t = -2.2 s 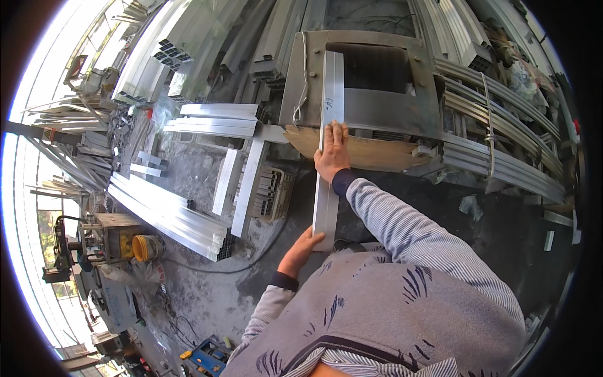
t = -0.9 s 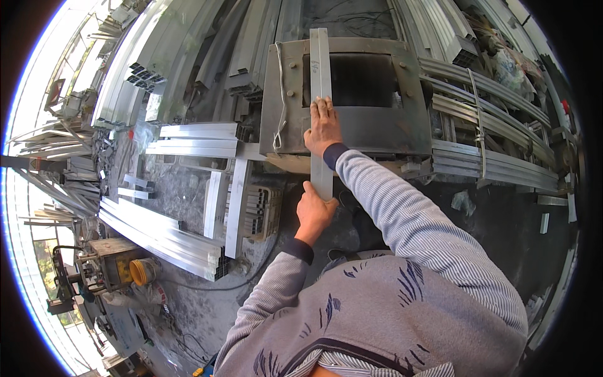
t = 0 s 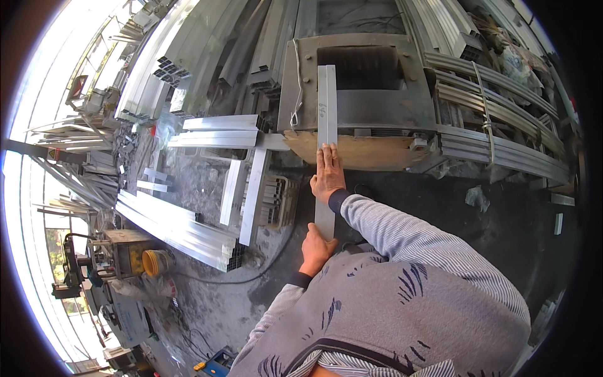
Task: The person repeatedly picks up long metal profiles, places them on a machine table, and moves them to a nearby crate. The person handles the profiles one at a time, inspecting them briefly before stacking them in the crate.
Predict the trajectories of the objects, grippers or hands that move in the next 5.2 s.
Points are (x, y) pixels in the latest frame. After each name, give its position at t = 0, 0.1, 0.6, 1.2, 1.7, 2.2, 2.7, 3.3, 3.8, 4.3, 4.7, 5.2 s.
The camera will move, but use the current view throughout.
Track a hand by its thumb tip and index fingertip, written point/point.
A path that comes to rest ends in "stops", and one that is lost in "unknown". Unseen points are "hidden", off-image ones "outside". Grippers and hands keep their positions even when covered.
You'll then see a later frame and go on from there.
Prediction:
pair of long aluminium profiles: (326, 151) (326, 151) (332, 74) (335, 77) (336, 107) (334, 131) (340, 139) (338, 170) (341, 176) (341, 178) (343, 168) (337, 95)
left hand: (333, 239)/(315, 231) (333, 240)/(316, 231) (343, 142)/(322, 134) (348, 154)/(328, 146) (347, 191)/(327, 183) (345, 218)/(325, 209) (346, 228)/(327, 218) (339, 251)/(322, 241) (332, 243)/(326, 237) (344, 248)/(339, 239) (347, 244)/(346, 239) (347, 153)/(346, 155)
right hand: (317, 174)/(320, 150) (317, 177)/(320, 151) (322, 83)/(325, 65) (327, 91)/(328, 71) (326, 127)/(329, 102) (325, 154)/(328, 129) (329, 163)/(333, 138) (324, 191)/(331, 163) (339, 189)/(338, 188) (341, 201)/(352, 189) (328, 188)/(340, 157) (324, 100)/(332, 76)

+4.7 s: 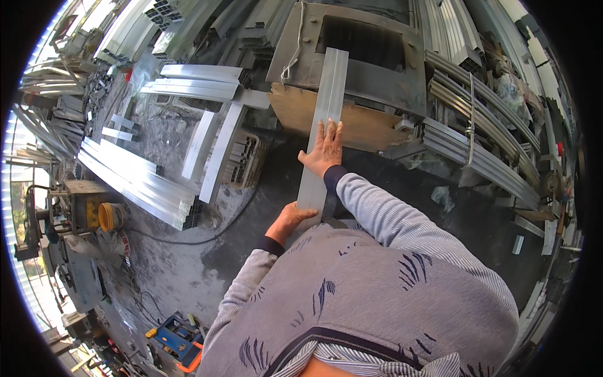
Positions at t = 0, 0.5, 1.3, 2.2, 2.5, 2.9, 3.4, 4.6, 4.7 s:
pair of long aluminium profiles: (325, 132) (335, 60) (331, 86) (328, 113) (334, 61) (333, 48) (328, 85) (327, 71) (330, 67)
left hand: (317, 211)/(315, 205) (334, 117)/(331, 119) (327, 155)/(324, 154) (323, 194)/(319, 190) (330, 123)/(328, 123) (331, 100)/(329, 102) (323, 157)/(319, 154) (317, 143)/(322, 144) (323, 135)/(321, 134)
right hand: (306, 150)/(324, 120) (320, 63)/(334, 42) (316, 94)/(329, 70) (312, 130)/(325, 104) (320, 65)/(333, 45) (319, 49)/(332, 30) (312, 93)/(326, 69) (323, 73)/(339, 57) (326, 66)/(342, 52)

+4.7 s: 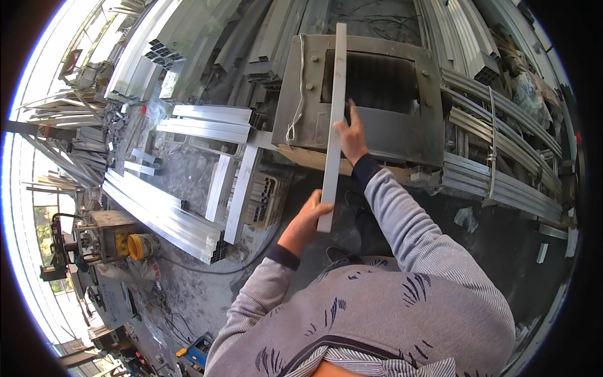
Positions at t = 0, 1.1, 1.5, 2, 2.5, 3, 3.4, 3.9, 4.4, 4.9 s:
pair of long aluminium profiles: (336, 124) (339, 143) (327, 172) (332, 121) (347, 90) (345, 138) (335, 166) (333, 181) (354, 73) (348, 101)
left hand: (331, 207)/(331, 198) (338, 231)/(314, 216) (325, 260)/(303, 248) (331, 212)/(306, 195) (355, 163)/(328, 145) (351, 222)/(328, 204) (341, 249)/(319, 232) (335, 260)/(314, 244) (361, 134)/(334, 115) (358, 181)/(331, 161)
right hand: (332, 123)/(349, 99) (322, 155)/(335, 128) (310, 194)/(323, 167) (315, 134)/(328, 108) (337, 87)/(346, 65) (338, 141)/(345, 115) (328, 173)/(335, 144) (325, 189)/(334, 160) (345, 61)/(355, 44) (343, 99)/(351, 74)

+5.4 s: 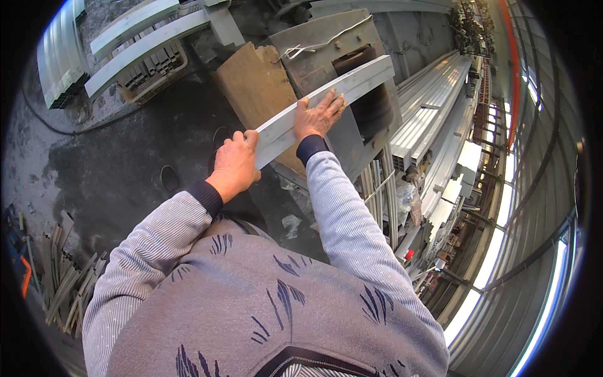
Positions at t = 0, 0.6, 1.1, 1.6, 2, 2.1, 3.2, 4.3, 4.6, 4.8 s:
pair of long aluminium profiles: (318, 107) (291, 122) (275, 133) (248, 142) (211, 171) (189, 174) (119, 96) (149, 51) stops
left hand: (253, 174)/(249, 139) (223, 194)/(217, 161) (211, 204)/(203, 170) (186, 209)/(176, 176) (149, 239)/(156, 217) (120, 241)/(144, 228) (90, 181)/(67, 156) (120, 87)/(118, 66) (120, 87)/(119, 64) (122, 82)/(121, 58)
right hand: (306, 99)/(336, 90) (274, 115)/(308, 104) (260, 123)/(295, 112) (241, 136)/(277, 120) (243, 147)/(234, 139) (217, 138)/(214, 133) (273, 93)/(304, 77) (310, 133)/(340, 109) stops

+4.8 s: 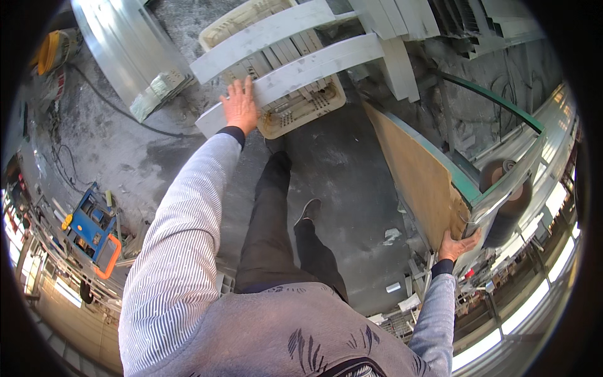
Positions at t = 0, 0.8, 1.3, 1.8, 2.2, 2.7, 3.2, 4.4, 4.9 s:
pair of long aluminium profiles: (287, 77) (284, 79) (284, 79) (284, 79) (284, 79) (284, 79) (292, 78) (183, 85) (58, 131)
stack of short aluminium profiles: (260, 38) (260, 38) (260, 38) (260, 38) (260, 38) (260, 38) (260, 36) (150, 67) (30, 138)
left hand: (252, 109)/(246, 77) (232, 210)/(217, 197) (231, 246)/(223, 237) (192, 220)/(188, 211) (149, 195)/(147, 188) (149, 123)/(151, 117) (260, 12)/(263, 28) (168, 53)/(183, 65) (43, 115)/(59, 113)
right hand: (451, 230)/(480, 227) (451, 199)/(480, 193) (397, 204)/(416, 193) (336, 220)/(349, 209) (301, 199)/(317, 184) (290, 106)/(306, 106) (285, 84)/(289, 77) (149, 118)/(189, 92) (50, 173)/(86, 123)

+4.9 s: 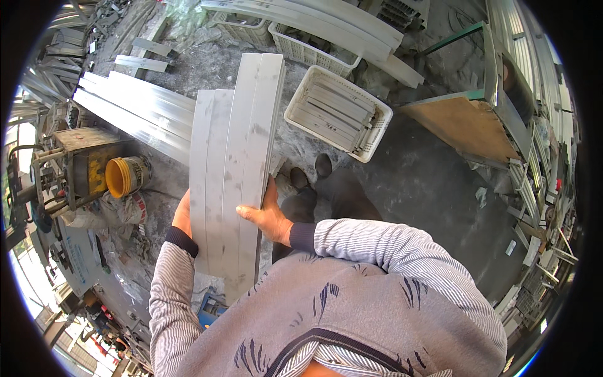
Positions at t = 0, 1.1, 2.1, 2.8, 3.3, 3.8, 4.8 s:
pair of long aluminium profiles: (249, 170) (198, 223) (126, 254) (111, 198) (120, 179) (124, 180) (118, 183)
stack of long aluminium profiles: (267, 165) hidden hidden (119, 194) hidden hidden (121, 179)
stack of short aluminium profiles: (211, 181) (186, 254) (120, 272) (100, 202) (108, 177) stops
left hand: (201, 179)/(217, 178) (189, 263)/(196, 252) (125, 268)/(134, 259) (101, 192)/(114, 192) (114, 168)/(123, 170) (116, 172)/(125, 177) (121, 211)/(127, 213)
right hand: (237, 209)/(262, 170) (222, 249)/(221, 211) (144, 271)/(142, 245) (116, 216)/(122, 207) (119, 192)/(130, 179) (119, 191)/(129, 180) (207, 190)/(222, 185)

